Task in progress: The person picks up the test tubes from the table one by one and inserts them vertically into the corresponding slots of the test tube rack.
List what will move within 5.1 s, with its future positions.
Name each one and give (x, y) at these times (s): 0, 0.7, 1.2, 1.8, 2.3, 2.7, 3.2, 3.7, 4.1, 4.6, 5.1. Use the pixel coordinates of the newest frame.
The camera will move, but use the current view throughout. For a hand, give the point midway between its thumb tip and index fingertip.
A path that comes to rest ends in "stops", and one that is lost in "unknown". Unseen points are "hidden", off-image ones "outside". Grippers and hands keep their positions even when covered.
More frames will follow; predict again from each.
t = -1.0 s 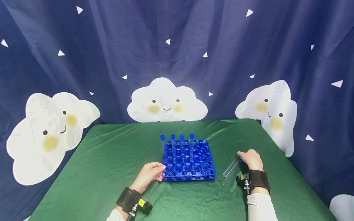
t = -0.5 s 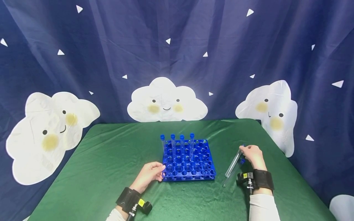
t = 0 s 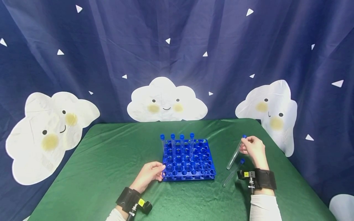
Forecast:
clear test tube with blue cap: (236, 153) (235, 139) (222, 139) (209, 142) (204, 145) (202, 147) stops
right hand: (244, 140) (244, 129) (229, 130) (214, 133) (208, 136) (205, 139) (203, 141) (204, 141) (207, 139) (224, 138) (233, 150)

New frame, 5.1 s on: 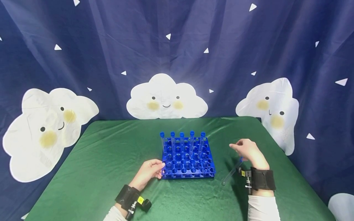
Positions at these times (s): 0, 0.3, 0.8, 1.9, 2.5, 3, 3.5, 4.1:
clear test tube with blue cap: (232, 172) (232, 172) (233, 172) (238, 161) (234, 151) (228, 145) (220, 141) (213, 142)
right hand: (233, 149) (241, 154) (242, 161) (240, 145) (239, 134) (233, 130) (225, 128) (219, 130)

